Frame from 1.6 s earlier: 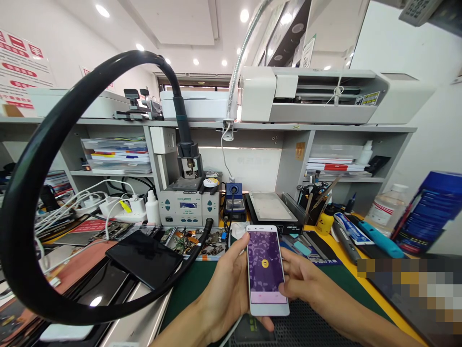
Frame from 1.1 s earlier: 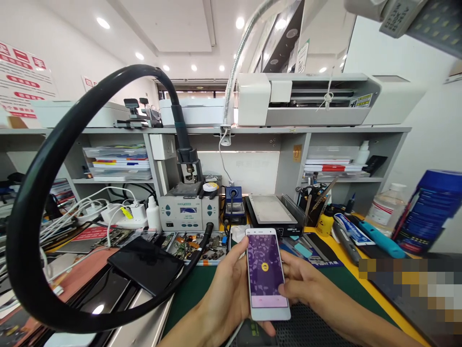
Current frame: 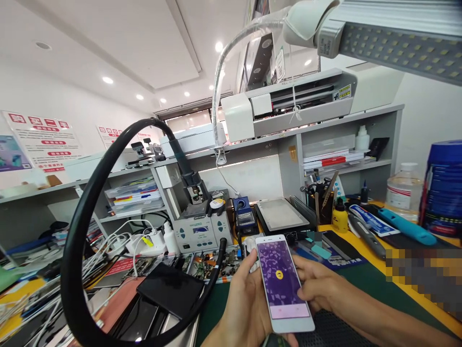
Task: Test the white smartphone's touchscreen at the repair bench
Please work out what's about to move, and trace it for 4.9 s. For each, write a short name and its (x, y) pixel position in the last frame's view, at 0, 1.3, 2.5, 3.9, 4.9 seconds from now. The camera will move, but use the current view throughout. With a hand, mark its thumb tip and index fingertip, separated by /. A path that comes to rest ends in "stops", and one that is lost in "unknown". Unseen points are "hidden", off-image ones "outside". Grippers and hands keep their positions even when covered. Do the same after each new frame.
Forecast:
left hand: (256, 249)/(293, 258) (260, 252)/(297, 259) (254, 248)/(294, 261) (259, 251)/(295, 262) (264, 257)/(297, 272)
right hand: (299, 298)/(269, 263) (288, 263)/(270, 261) (303, 327)/(267, 252) (288, 295)/(268, 262) (291, 297)/(267, 262)

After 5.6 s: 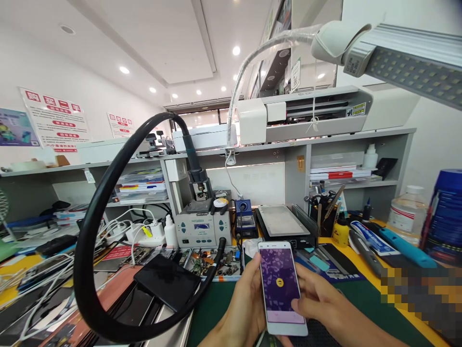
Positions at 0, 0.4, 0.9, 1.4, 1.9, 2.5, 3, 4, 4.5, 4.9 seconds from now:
left hand: (259, 251)/(294, 263) (260, 252)/(295, 263) (257, 251)/(294, 262) (261, 254)/(296, 267) (257, 251)/(295, 264) (264, 264)/(296, 273) (282, 319)/(296, 278) (282, 319)/(293, 281) (286, 311)/(294, 283) (284, 317)/(297, 285)
right hand: (288, 302)/(266, 264) (288, 302)/(266, 266) (290, 304)/(268, 263) (289, 302)/(267, 263) (289, 304)/(267, 266) (294, 297)/(270, 264) (298, 292)/(273, 263) (298, 299)/(272, 262) stops

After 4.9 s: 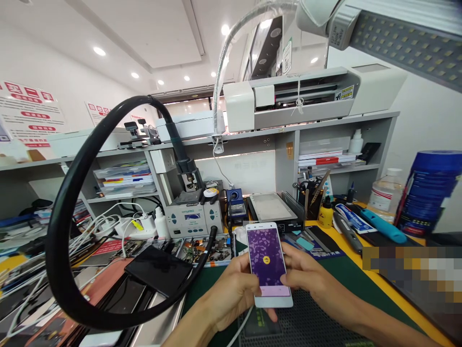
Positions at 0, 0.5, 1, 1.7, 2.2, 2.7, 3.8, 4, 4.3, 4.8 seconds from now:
left hand: (269, 294)/(281, 264) (258, 281)/(279, 262) (257, 269)/(276, 259) (255, 275)/(276, 261) (258, 266)/(276, 260) (255, 247)/(282, 257) (246, 238)/(287, 259) stops

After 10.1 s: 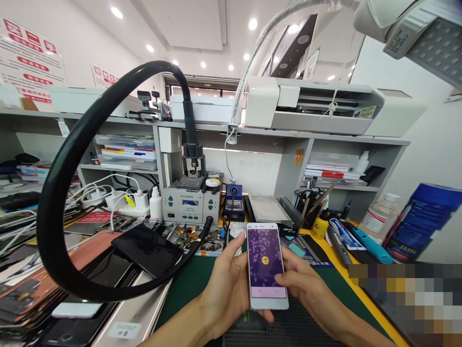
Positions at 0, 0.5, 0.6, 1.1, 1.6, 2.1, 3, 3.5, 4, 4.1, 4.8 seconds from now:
white smartphone: (267, 266) (268, 267) (270, 269) (270, 270) (270, 270) (271, 272) (277, 276) (274, 275) (271, 272) (271, 269) (268, 266)
left hand: (244, 233)/(281, 254) (247, 237)/(285, 257) (249, 238)/(286, 257) (250, 238)/(288, 260) (248, 237)/(286, 257) (250, 239)/(287, 263) (263, 246)/(295, 262) (258, 244)/(290, 258) (249, 237)/(287, 262) (247, 235)/(287, 259) (243, 233)/(281, 255)
right hand: (274, 275)/(258, 246) (271, 258)/(257, 250) (270, 256)/(256, 254) (272, 257)/(257, 250) (276, 256)/(262, 257) (276, 251)/(258, 254) (278, 242)/(263, 267) (285, 239)/(259, 250) (286, 241)/(261, 246) (287, 242)/(263, 243) (281, 246)/(261, 248)

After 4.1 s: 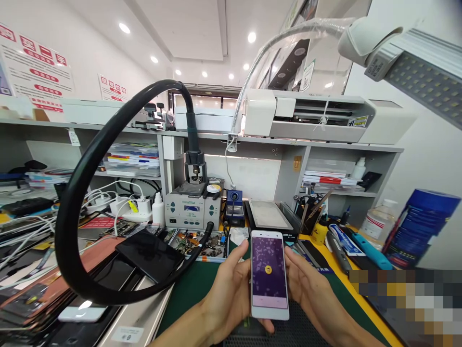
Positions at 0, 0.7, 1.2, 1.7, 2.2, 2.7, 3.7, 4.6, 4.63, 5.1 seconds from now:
white smartphone: (269, 274) (266, 270) (266, 270) (266, 271) (263, 268) stops
left hand: (247, 240)/(285, 264) (243, 238)/(279, 259) (243, 237)/(280, 257) (243, 238)/(279, 259) (241, 235)/(278, 256) (241, 236)/(276, 256) stops
right hand: (285, 246)/(262, 248) (279, 250)/(259, 253) (279, 249)/(262, 262) (281, 249)/(262, 263) (275, 270)/(258, 248) (269, 291)/(256, 251) (271, 306)/(254, 253) (257, 298)/(259, 246) (257, 300)/(259, 246) (263, 305)/(261, 246)

